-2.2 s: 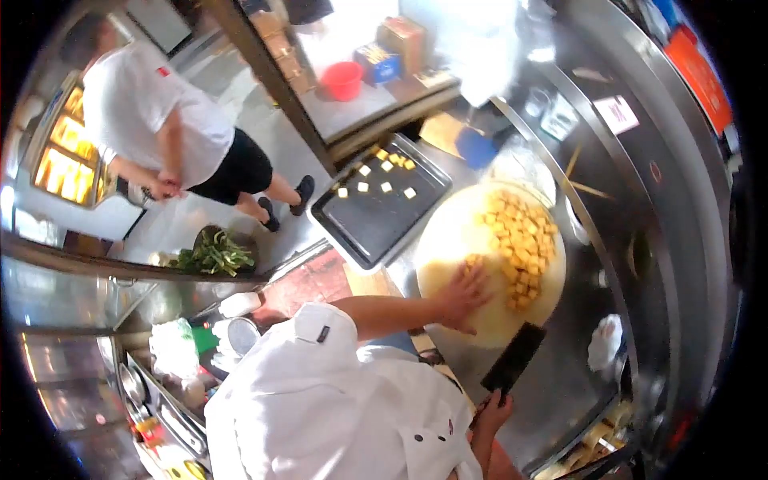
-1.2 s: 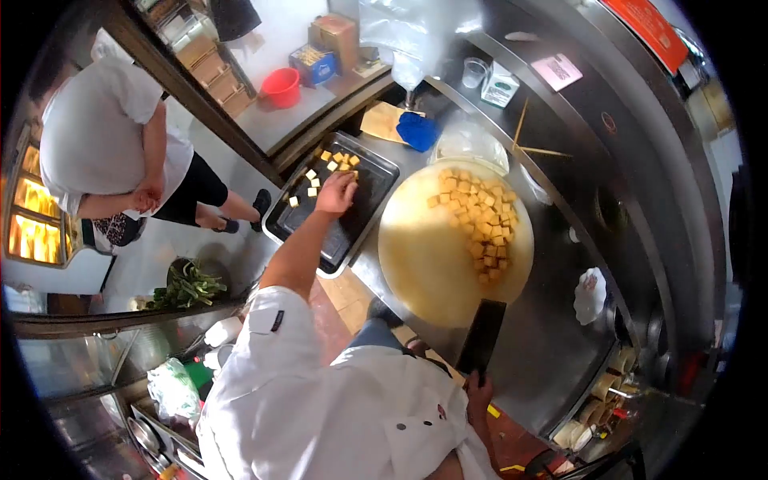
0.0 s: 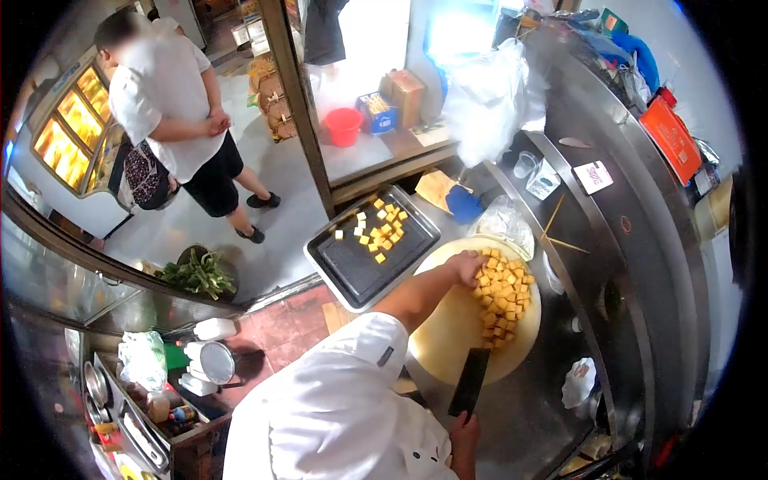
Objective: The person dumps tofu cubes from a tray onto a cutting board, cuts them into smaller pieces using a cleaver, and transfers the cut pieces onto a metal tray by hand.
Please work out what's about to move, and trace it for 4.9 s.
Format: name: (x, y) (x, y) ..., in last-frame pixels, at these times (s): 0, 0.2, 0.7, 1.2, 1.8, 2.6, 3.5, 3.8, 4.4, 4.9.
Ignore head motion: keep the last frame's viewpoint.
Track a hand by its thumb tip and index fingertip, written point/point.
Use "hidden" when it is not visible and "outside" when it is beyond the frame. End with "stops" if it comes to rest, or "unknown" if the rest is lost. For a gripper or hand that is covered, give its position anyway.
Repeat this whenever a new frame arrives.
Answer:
metal cleaver: (469, 384) (470, 383) (477, 370) (480, 353) (483, 345) (474, 335) (467, 324) (468, 324) (467, 317) (466, 316)
batch of yellow tofu cubes: (479, 266) (460, 284) (459, 313) (470, 318) (480, 314) (480, 314) (461, 315) stops
left hand: (475, 286)/(485, 260) (467, 292)/(467, 274) (454, 315)/(459, 313) (439, 327)/(452, 305) (454, 304)/(469, 291) (445, 321)/(447, 307) (449, 309)/(457, 300) stops
right hand: (462, 412)/(463, 417) (463, 410)/(463, 416) (468, 399)/(467, 403) (470, 384)/(471, 388) (473, 377)/(474, 381) (470, 369)/(472, 370) (465, 357)/(467, 360) stops

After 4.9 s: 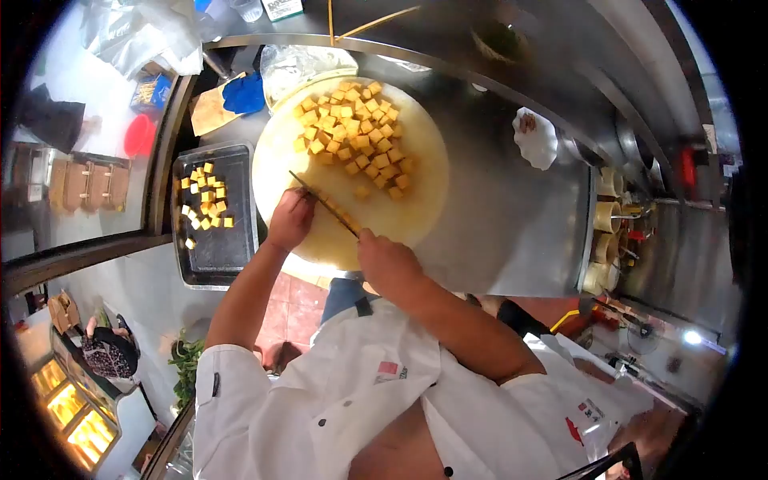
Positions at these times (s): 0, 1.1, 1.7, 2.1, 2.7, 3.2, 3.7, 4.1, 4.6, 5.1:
metal cleaver: (326, 205) (333, 209) (369, 197) (380, 206) (246, 237) (296, 251) (357, 238) (405, 228) (391, 215) (377, 201)
batch of yellow tofu cubes: (329, 208) (329, 208) (313, 214) (274, 181) (236, 222) (205, 224) (211, 212) stops
left hand: (310, 206)/(315, 196) (306, 210)/(312, 198) (361, 227)/(330, 188) (276, 178)/(267, 173) (251, 234)/(212, 217) (209, 214)/(185, 210) (344, 158)/(318, 126) (346, 160)/(327, 136) (339, 164)/(339, 143) (345, 189)/(344, 170)
right hand: (364, 249)/(372, 247) (366, 246)/(371, 243) (402, 242)/(407, 228) (411, 252)/(418, 236) (286, 258)/(272, 243) (341, 278)/(346, 261) (433, 289)/(439, 281) (422, 271)/(427, 269) (400, 249)/(407, 248) (391, 240)/(396, 236)

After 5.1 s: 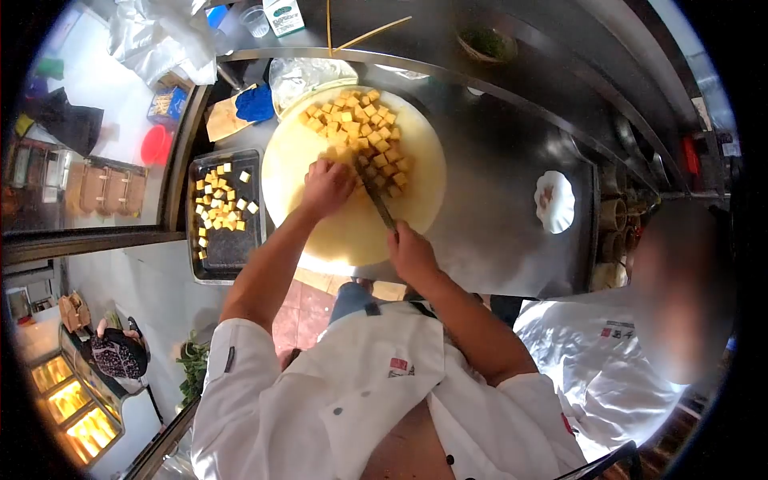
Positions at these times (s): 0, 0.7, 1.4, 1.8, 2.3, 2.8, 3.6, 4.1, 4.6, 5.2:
metal cleaver: (376, 197) (357, 200) (352, 197) (348, 195) (352, 192) (331, 191) (334, 193) (335, 195) (342, 197) (337, 178)
batch of yellow tofu cubes: (342, 176) (330, 191) (334, 198) (334, 198) (334, 198) (334, 198) (334, 198) (334, 198) (334, 198) (317, 194)
left hand: (347, 188)/(346, 170) (327, 191)/(320, 174) (305, 177)/(298, 170) (316, 188)/(315, 173) (311, 189)/(311, 177) (314, 188)/(317, 180) (314, 187)/(316, 179) (314, 189)/(317, 180) (310, 193)/(307, 182) (352, 225)/(351, 201)
right hand: (389, 233)/(394, 230) (382, 240)/(387, 234) (377, 234)/(383, 232) (374, 232)/(380, 228) (376, 232)/(381, 227) (358, 234)/(366, 231) (360, 233)/(369, 234) (361, 235)/(369, 234) (367, 237)/(374, 237) (360, 221)/(369, 220)

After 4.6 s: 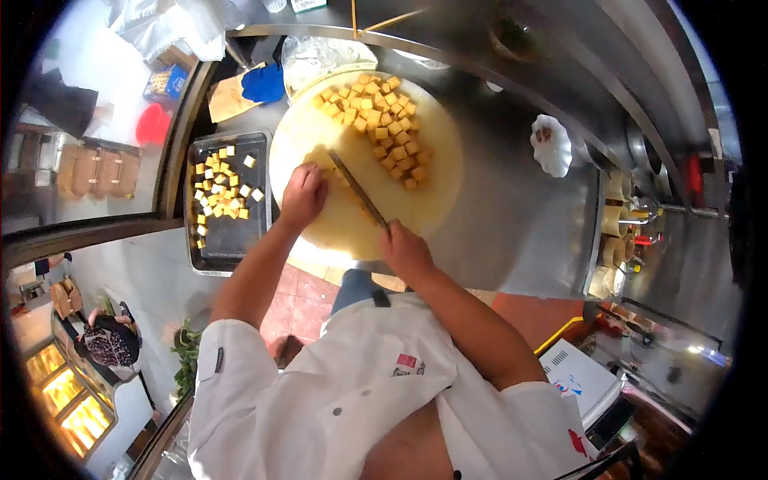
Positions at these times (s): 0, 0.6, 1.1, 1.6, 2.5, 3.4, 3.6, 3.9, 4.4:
metal cleaver: (359, 190) (356, 170) (358, 181) (339, 202) (440, 243) (404, 225) (381, 243) (367, 236) (269, 192)
batch of yellow tofu cubes: (344, 186) (332, 186) (319, 193) (338, 171) (327, 185) hidden hidden hidden (223, 211)
left hand: (323, 183)/(321, 171) (370, 220)/(372, 196) (328, 196)/(323, 188) (389, 198)/(346, 150) (381, 184)/(359, 154) (399, 229)/(385, 196) (391, 219)/(380, 200) (369, 206)/(354, 196) (196, 202)/(203, 194)
right hand: (383, 232)/(391, 232) (378, 216)/(387, 216) (396, 224)/(407, 218) (374, 239)/(388, 226) (459, 285)/(461, 287) (409, 267)/(411, 272) (389, 265)/(393, 270) (371, 261)/(375, 265) (288, 226)/(296, 221)

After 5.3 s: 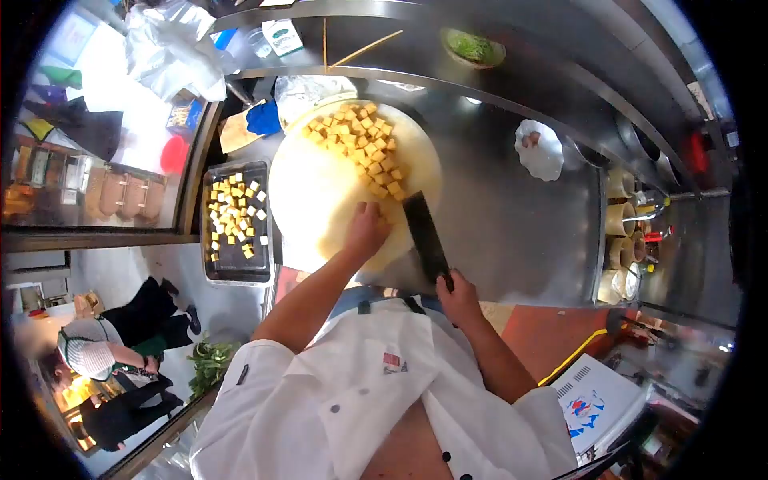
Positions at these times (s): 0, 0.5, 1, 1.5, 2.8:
metal cleaver: (426, 239) (426, 237) (414, 225) (398, 216) (373, 207)
batch of yellow tofu cubes: (380, 212) (347, 201) (350, 173) (370, 195) (367, 214)
left hand: (388, 224)/(378, 209) (354, 205)/(346, 193) (351, 174)/(348, 162) (355, 192)/(352, 178) (350, 209)/(346, 191)
right hand: (439, 279)/(444, 280) (446, 277)/(450, 273) (432, 265)/(439, 265) (420, 250)/(425, 249) (398, 240)/(403, 239)

